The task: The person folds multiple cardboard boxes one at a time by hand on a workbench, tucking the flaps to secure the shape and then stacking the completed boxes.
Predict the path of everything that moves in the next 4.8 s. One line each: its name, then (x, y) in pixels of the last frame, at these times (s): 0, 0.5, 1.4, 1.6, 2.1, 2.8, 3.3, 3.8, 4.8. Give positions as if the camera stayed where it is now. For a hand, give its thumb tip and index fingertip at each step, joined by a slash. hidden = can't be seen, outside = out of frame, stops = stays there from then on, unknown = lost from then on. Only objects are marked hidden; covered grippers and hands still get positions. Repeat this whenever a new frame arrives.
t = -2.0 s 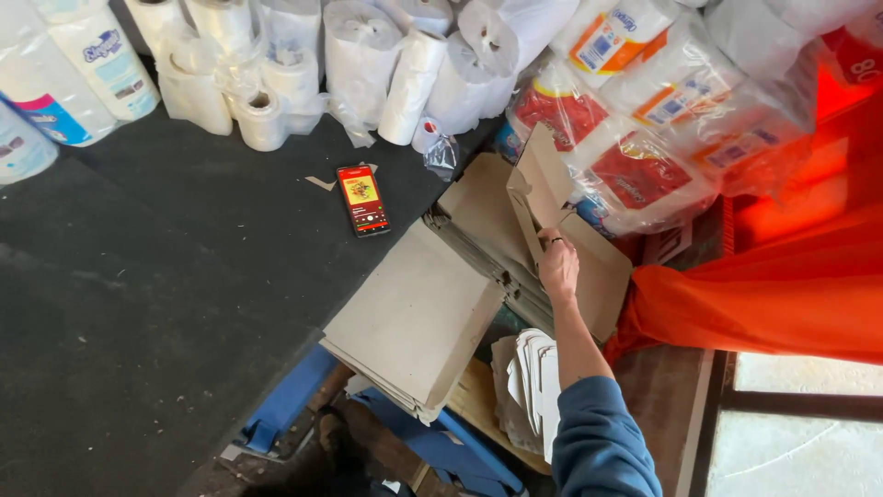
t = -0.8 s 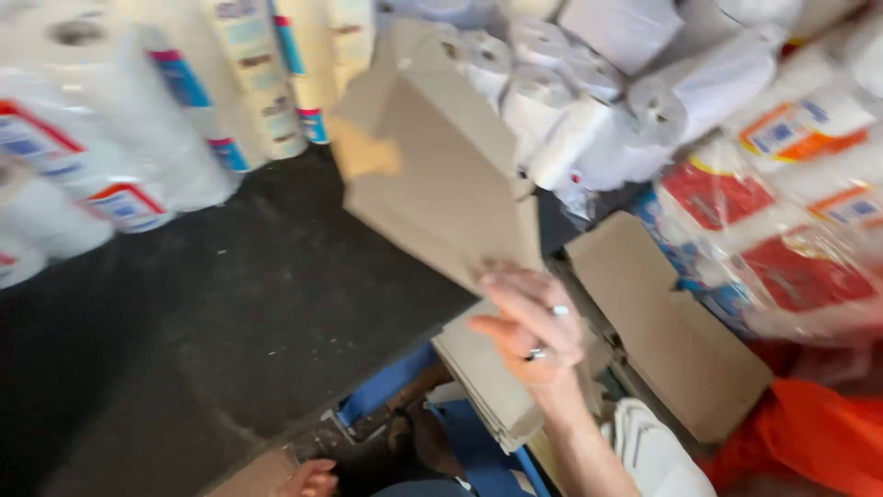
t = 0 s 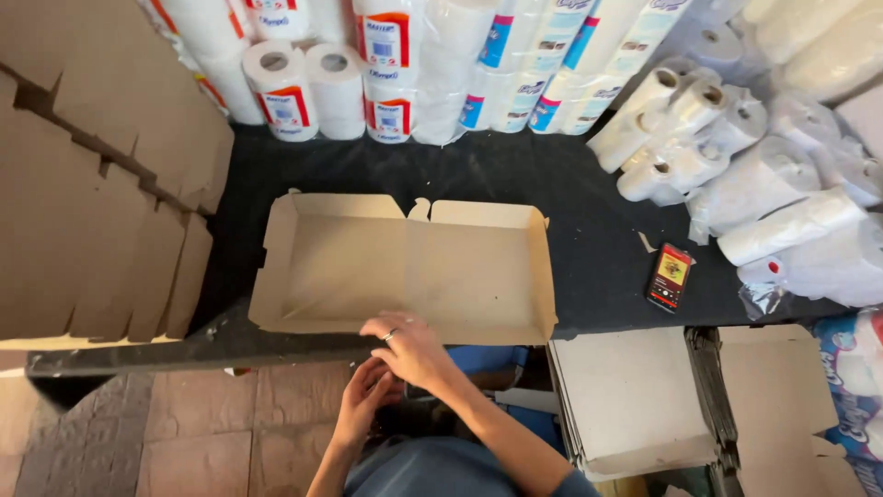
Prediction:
brown cardboard folding box: (407, 269) (410, 270) (411, 250) (411, 250) (413, 252) (463, 245) (464, 249) (465, 252) (453, 252)
left hand: (387, 376)/(386, 359) (400, 328)/(392, 317) (404, 296)/(380, 294) (414, 305)/(380, 287) (420, 304)/(410, 307) (375, 322)/(295, 287) (360, 312)/(359, 305) (357, 308)/(347, 304) (333, 324)/(336, 319)
right hand: (375, 350)/(366, 333) (461, 327)/(460, 325) (441, 310)/(440, 313) (438, 310)/(437, 315) (431, 315)/(436, 323) (482, 305)/(480, 305) (450, 461)/outside outside (369, 308)/(369, 302)

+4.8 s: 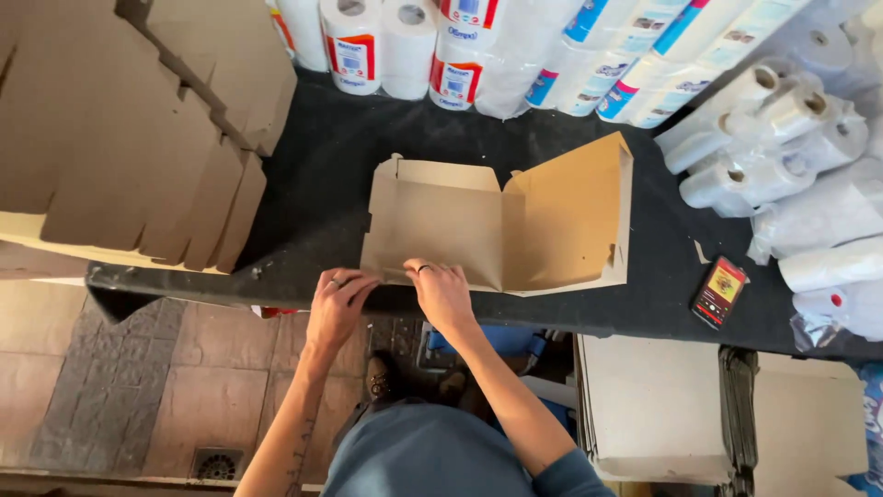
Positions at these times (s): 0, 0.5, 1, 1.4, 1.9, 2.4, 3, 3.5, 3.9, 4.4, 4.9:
brown cardboard folding box: (502, 232) (500, 229) (504, 230) (483, 216) (414, 211) (413, 199) (419, 205) (425, 202) (445, 220) (454, 219) (456, 219)
left hand: (373, 285)/(376, 281) (399, 282)/(397, 276) (377, 277)/(382, 274) (409, 327)/(406, 325) (419, 386)/(438, 332) (438, 301)/(435, 296) (479, 291)/(476, 292) (479, 291)/(479, 289) (404, 281)/(413, 268) (413, 274)/(416, 273) (415, 272)/(416, 271)
right hand: (409, 275)/(408, 270) (418, 278)/(409, 266) (419, 322)/(425, 316) (429, 320)/(470, 294) (503, 307)/(502, 278) (490, 324)/(471, 299) (506, 310)/(506, 306) (492, 303)/(493, 301) (548, 305)/(550, 301) (469, 303)/(465, 291) (447, 279)/(451, 279)

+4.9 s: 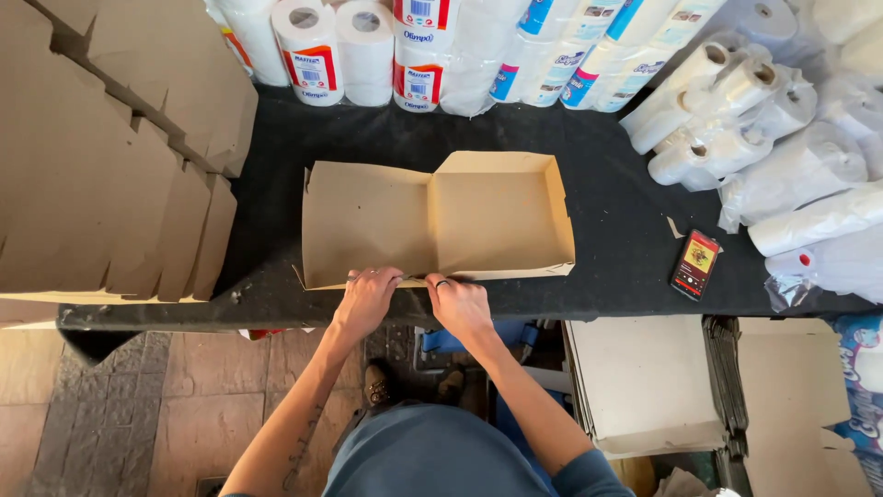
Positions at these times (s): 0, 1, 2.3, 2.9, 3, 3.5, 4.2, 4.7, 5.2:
brown cardboard folding box: (432, 224) (428, 188) (415, 173) (406, 181) (407, 179) (410, 179) (409, 180) (421, 179) (415, 237)
left hand: (397, 281)/(398, 279) (403, 316)/(411, 310) (376, 292)/(389, 279) (332, 294)/(337, 292) (339, 290)/(342, 288) (353, 287)/(353, 286) (353, 271)/(334, 269) (354, 295)/(346, 269) (356, 290)/(348, 274)
right hand: (429, 284)/(433, 284) (448, 284)/(430, 240) (451, 291)/(454, 291) (453, 295)/(453, 294) (445, 296)/(450, 290) (382, 290)/(394, 299) (441, 282)/(467, 264) (461, 305)/(472, 282) (466, 288)/(468, 282)

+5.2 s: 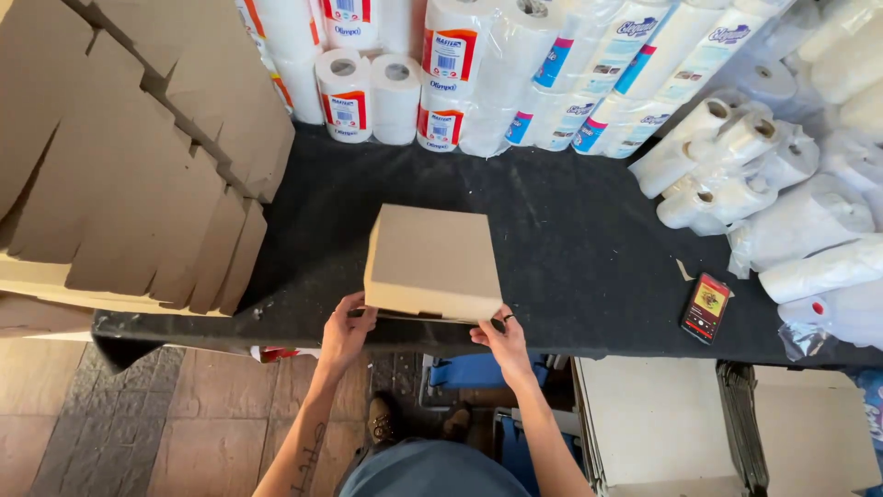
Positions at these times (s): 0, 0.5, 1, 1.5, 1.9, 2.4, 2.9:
brown cardboard folding box: (433, 262) (426, 263) (427, 271) (426, 276) (424, 287) (419, 306) outside
left hand: (374, 310)/(367, 295) (348, 250)/(371, 268) (384, 299)/(357, 291) (378, 322)/(358, 303) (398, 348)/(387, 323) (387, 371)/(374, 335) outside
right hand: (480, 314)/(481, 309) (493, 286)/(491, 290) (480, 301)/(486, 299) (478, 320)/(481, 300) (451, 363)/(455, 314) (497, 329)/(487, 295) (487, 328)/(488, 313)

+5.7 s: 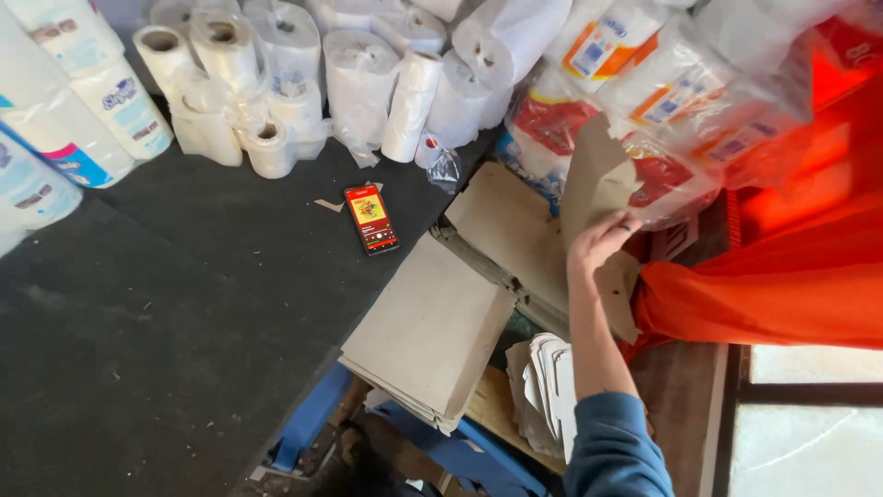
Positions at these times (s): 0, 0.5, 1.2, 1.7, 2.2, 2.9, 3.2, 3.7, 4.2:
brown cardboard folding box: (602, 221) (352, 165) hidden outside outside outside outside outside outside
right hand: (621, 215)/(623, 214) (479, 267)/(470, 266) outside outside outside/(175, 496) outside outside outside outside

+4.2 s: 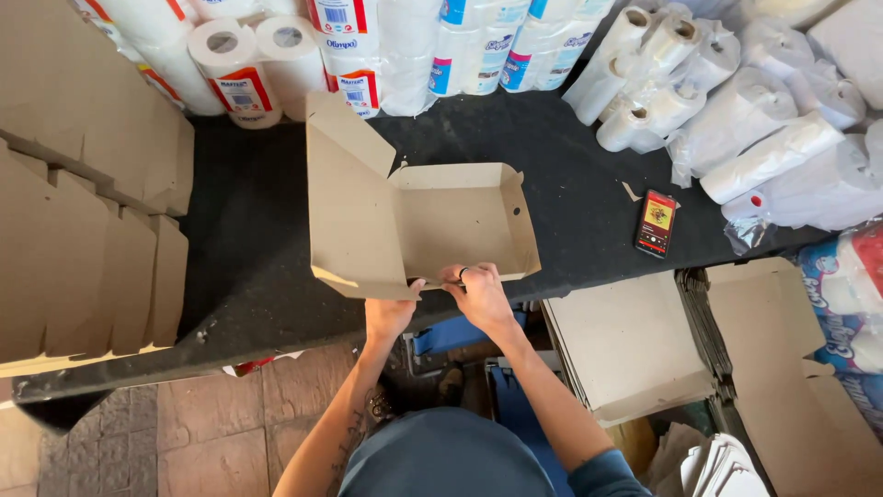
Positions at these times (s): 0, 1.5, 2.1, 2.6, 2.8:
brown cardboard folding box: (397, 224) (447, 218) (444, 214) (453, 223) (435, 220)
left hand: (421, 285)/(404, 279) (349, 302)/(349, 294) (369, 295)/(370, 296) (361, 316)/(363, 318) (381, 342)/(390, 344)
right hand: (443, 287)/(442, 281) (373, 286)/(386, 284) (374, 279)/(386, 287) (408, 310)/(428, 310) (418, 313)/(442, 303)

